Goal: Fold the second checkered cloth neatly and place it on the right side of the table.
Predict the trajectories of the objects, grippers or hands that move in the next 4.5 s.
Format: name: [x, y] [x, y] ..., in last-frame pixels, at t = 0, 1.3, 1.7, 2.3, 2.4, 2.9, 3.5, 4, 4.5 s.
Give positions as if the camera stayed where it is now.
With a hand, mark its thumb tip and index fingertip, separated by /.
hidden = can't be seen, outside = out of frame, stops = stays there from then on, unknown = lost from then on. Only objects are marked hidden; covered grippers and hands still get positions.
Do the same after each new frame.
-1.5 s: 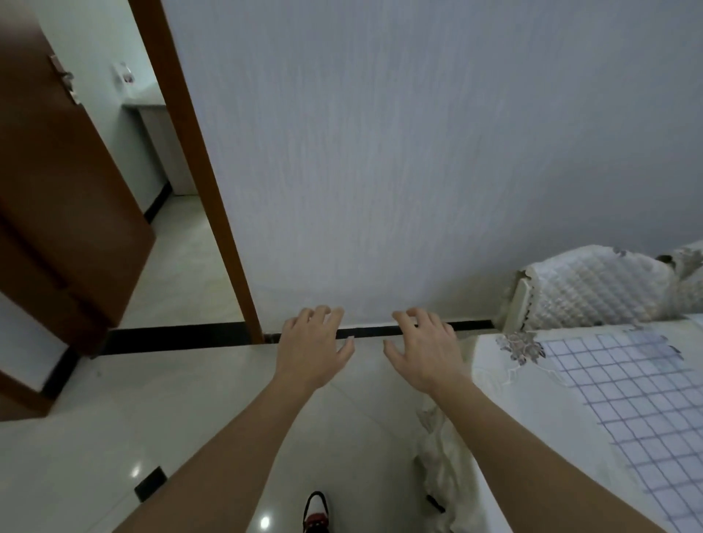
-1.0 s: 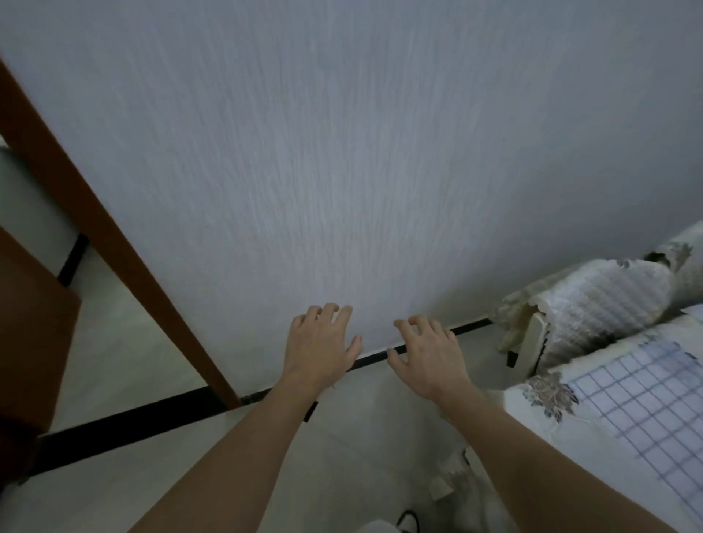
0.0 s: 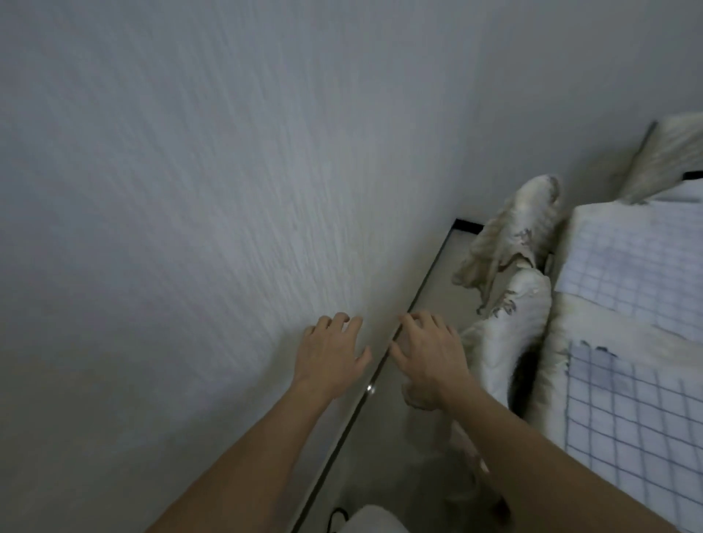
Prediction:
white checkered cloth: [639, 429] [639, 429] [639, 429] [639, 429] [639, 429] outside [698, 463] [635, 425] [642, 460]
left hand: [368, 350]/[356, 325] [605, 406]/[641, 413] [567, 386]/[607, 407] [563, 385]/[594, 398] [561, 386]/[595, 398] [591, 386]/[600, 400] [595, 362]/[589, 378] [614, 352]/[601, 361] outside/[697, 409]
right hand: [392, 346]/[402, 325] [632, 490]/[669, 500] [571, 448]/[613, 466] [565, 460]/[604, 473] [569, 459]/[604, 473] [571, 446]/[608, 470] [575, 471]/[588, 464] [617, 465]/[596, 467] outside

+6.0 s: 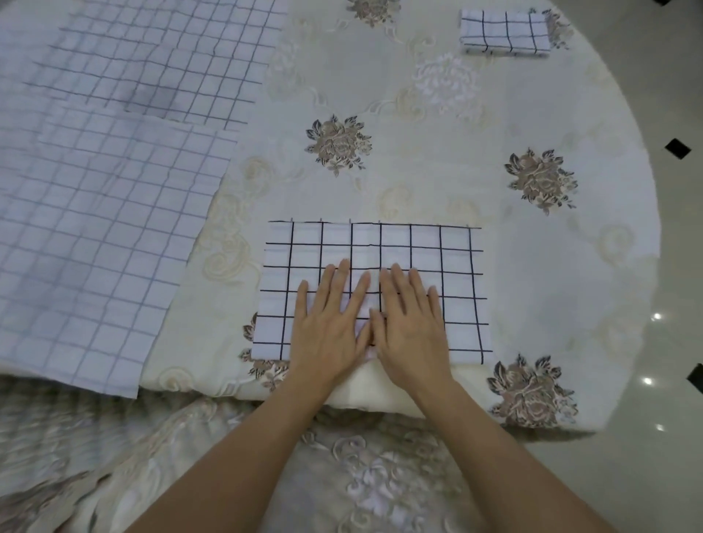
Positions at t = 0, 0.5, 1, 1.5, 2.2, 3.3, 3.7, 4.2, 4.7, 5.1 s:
white checkered cloth: [373, 288] [376, 291] [376, 291] [376, 291] [376, 291] [383, 296] [381, 286] [348, 286] [379, 296] [377, 303]
left hand: [369, 316]/[358, 275] [315, 324]/[306, 281] [338, 329]/[328, 283] [371, 273]/[361, 237] [309, 269]/[287, 230] [277, 322]/[250, 328] [277, 329]/[258, 340] [219, 301]/[216, 310] [304, 338]/[221, 342] [376, 395]/[353, 342]
right hand: [380, 311]/[389, 276] [438, 322]/[460, 282] [411, 329]/[440, 285] [387, 277]/[412, 239] [439, 261]/[466, 227] [282, 270]/[252, 266] [282, 275]/[261, 268] [243, 228]/[236, 227] [297, 222]/[288, 229] [280, 239]/[277, 245]

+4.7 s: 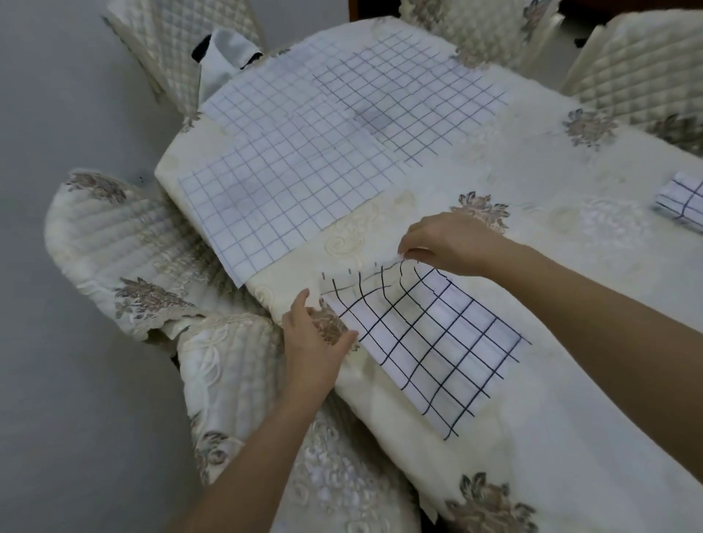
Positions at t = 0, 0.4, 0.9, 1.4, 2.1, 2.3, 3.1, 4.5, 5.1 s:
white checkered cloth: [423, 339] [419, 344] [428, 350] [456, 354] [458, 360] [458, 363] [450, 361] stops
left hand: [355, 328]/[308, 291] [372, 406]/[383, 358] [376, 403]/[378, 371] [412, 357]/[410, 320] [439, 397]/[443, 352] [445, 418]/[445, 360] [472, 460]/[466, 386] [411, 386]/[437, 345] [409, 381]/[436, 345]
right hand: [404, 252]/[396, 253] [386, 255]/[381, 258] [415, 267]/[408, 266] [494, 348]/[483, 341] [499, 374]/[490, 367] [502, 378]/[491, 369] [504, 383]/[498, 372] [479, 347]/[523, 333] [431, 380]/[477, 367]

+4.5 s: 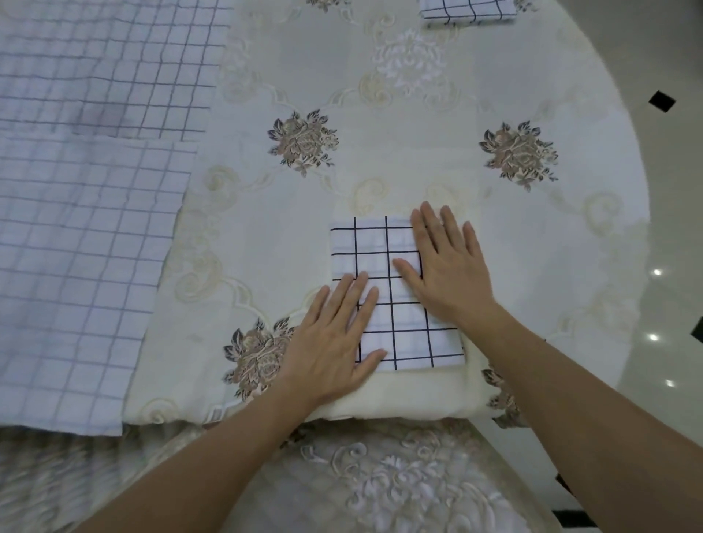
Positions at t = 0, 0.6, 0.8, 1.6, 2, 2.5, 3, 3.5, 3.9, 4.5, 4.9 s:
white checkered cloth: [395, 295] [395, 295] [395, 295] [395, 295] [397, 289] [398, 289] [400, 287] [404, 289] [403, 283] [394, 262] [399, 263]
left hand: [381, 347]/[369, 289] [375, 344]/[369, 290] [380, 301]/[371, 268] [375, 270]/[350, 221] [363, 247]/[354, 219] [370, 238]/[367, 211] [375, 232]/[373, 215] [374, 236]/[366, 205] [374, 225]/[371, 216] [363, 210]/[363, 193] [347, 258]/[360, 182]
right hand: [402, 258]/[423, 214] [391, 325]/[416, 276] [395, 324]/[421, 276] [386, 265]/[410, 220] [397, 252]/[404, 211] [398, 242]/[403, 213] [408, 235]/[418, 221] [398, 234]/[396, 212] [397, 235]/[385, 208] [402, 201]/[399, 199] [396, 196]/[391, 198]

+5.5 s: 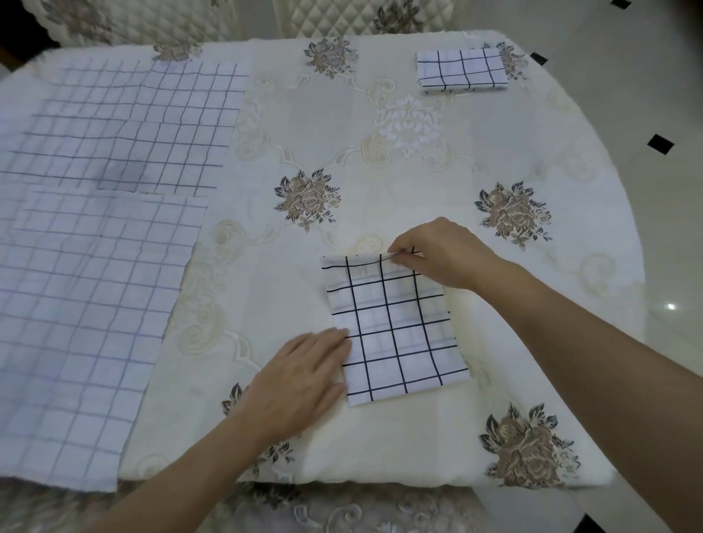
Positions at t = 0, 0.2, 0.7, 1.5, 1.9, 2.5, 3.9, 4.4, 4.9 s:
white checkered cloth: [393, 326] [394, 335] [390, 355] [399, 353] [403, 353] [409, 349] [401, 357] [400, 360] [410, 337]
left hand: [343, 381]/[345, 348] [348, 385]/[343, 345] [315, 376]/[314, 352] [389, 396]/[374, 326] [399, 356]/[387, 314] [402, 366]/[396, 313] [378, 386]/[352, 330] [373, 401]/[364, 372] [345, 328]/[381, 348]
right hand: [394, 256]/[390, 257] [400, 270]/[389, 267] [419, 369]/[406, 360] [426, 382]/[414, 371] [424, 385]/[412, 372] [369, 345]/[386, 299] [407, 330]/[406, 300] [395, 338]/[401, 328] [430, 318]/[425, 323]

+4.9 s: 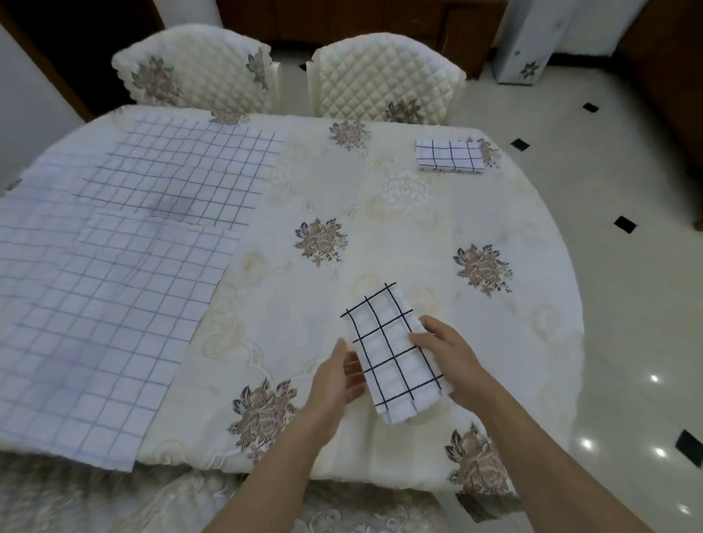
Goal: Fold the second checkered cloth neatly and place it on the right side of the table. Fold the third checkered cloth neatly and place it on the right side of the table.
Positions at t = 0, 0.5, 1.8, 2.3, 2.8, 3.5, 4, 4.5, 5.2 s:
white checkered cloth: [393, 352] [418, 378] outside outside outside [610, 115] [555, 150] [487, 186] [458, 194]
left hand: [344, 342]/[371, 361] [384, 336]/[391, 361] outside outside outside [588, 108]/[593, 123] [541, 162]/[554, 166] [472, 206]/[479, 206] [442, 211]/[446, 213]
right hand: [409, 339]/[406, 343] [447, 354]/[430, 367] outside outside outside [603, 103]/[604, 116] [534, 132]/[541, 144] [473, 167]/[484, 175] [452, 181]/[460, 184]

